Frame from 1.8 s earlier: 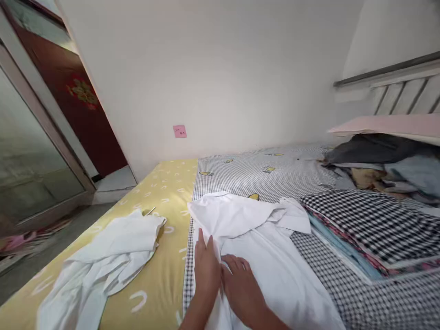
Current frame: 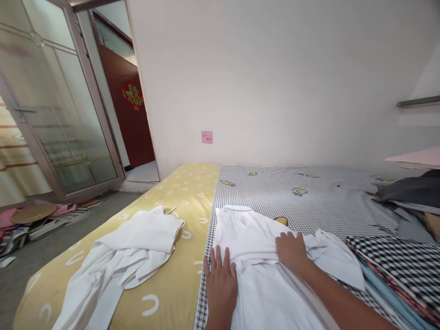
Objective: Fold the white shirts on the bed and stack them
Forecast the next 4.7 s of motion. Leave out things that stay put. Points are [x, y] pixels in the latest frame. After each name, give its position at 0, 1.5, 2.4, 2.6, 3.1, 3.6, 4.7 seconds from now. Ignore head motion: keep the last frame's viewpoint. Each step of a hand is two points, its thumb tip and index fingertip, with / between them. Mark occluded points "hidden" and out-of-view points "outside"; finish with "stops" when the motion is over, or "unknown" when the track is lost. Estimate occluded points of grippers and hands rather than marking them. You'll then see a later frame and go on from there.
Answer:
white collared shirt: [265, 268] [277, 276] [272, 271] [274, 274] [271, 274] [271, 275] hidden
right hand: [283, 245]/[278, 246] outside/[252, 310] [316, 226]/[315, 223] [356, 256]/[346, 249] [352, 247]/[344, 247] [305, 271]/[301, 268] unknown

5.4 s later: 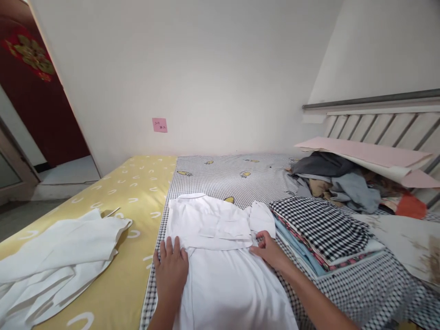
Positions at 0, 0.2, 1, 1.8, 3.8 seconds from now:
white collared shirt: [219, 253] [217, 252] [210, 256] [220, 249] [226, 293]
left hand: [180, 251]/[176, 238] [179, 251]/[176, 239] [179, 252]/[177, 239] [179, 251]/[176, 239] outside
right hand: [252, 245]/[257, 237] [249, 237]/[250, 239] [215, 225]/[210, 219] [187, 244]/[186, 231] outside

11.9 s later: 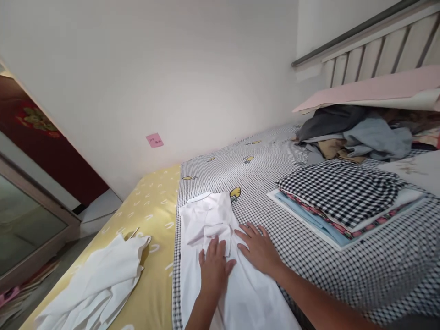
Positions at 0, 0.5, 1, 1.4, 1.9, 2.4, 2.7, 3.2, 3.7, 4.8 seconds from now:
white collared shirt: [230, 268] [226, 267] [221, 266] [223, 261] [218, 263] [218, 256] [217, 255] [218, 262] [224, 255] [229, 278]

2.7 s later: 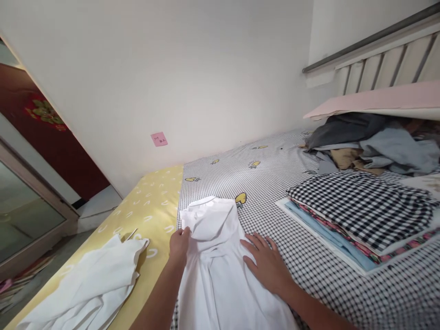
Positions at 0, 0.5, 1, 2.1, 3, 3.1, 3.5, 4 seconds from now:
white collared shirt: [220, 266] [221, 275] [227, 267] [233, 295] [234, 301] [234, 301] [235, 299] [242, 310]
left hand: [188, 229]/[185, 239] [181, 256]/[180, 244] [222, 235]/[222, 223] [221, 300]/[217, 275] [225, 312]/[219, 285] stops
right hand: [247, 256]/[241, 242] [247, 255]/[241, 242] [248, 255]/[241, 242] [249, 254]/[243, 242] [250, 254]/[244, 243] [251, 254]/[244, 243] [250, 253]/[244, 243] [262, 256]/[249, 244]

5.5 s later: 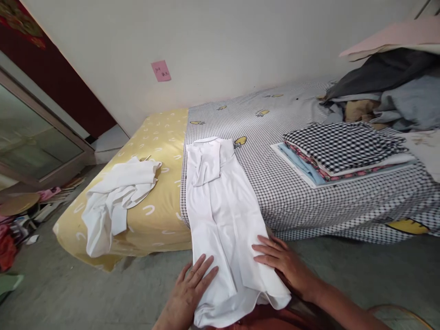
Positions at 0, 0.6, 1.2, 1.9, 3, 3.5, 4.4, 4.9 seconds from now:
white collared shirt: [225, 215] [226, 215] [227, 217] [224, 215] [219, 190] [219, 188] [214, 187] [213, 189]
left hand: [194, 281]/[216, 269] [191, 279]/[207, 262] [202, 278]/[220, 266] [202, 276]/[217, 267] [201, 194]/[198, 192] [192, 188]/[193, 193] [186, 201]/[202, 195] [191, 167]/[191, 163]
right hand: [264, 268]/[253, 262] [267, 264]/[256, 252] [273, 262]/[263, 259] [270, 267]/[267, 275] [240, 182]/[237, 182] [241, 181]/[238, 181] [222, 191]/[216, 183] [220, 191]/[217, 182]

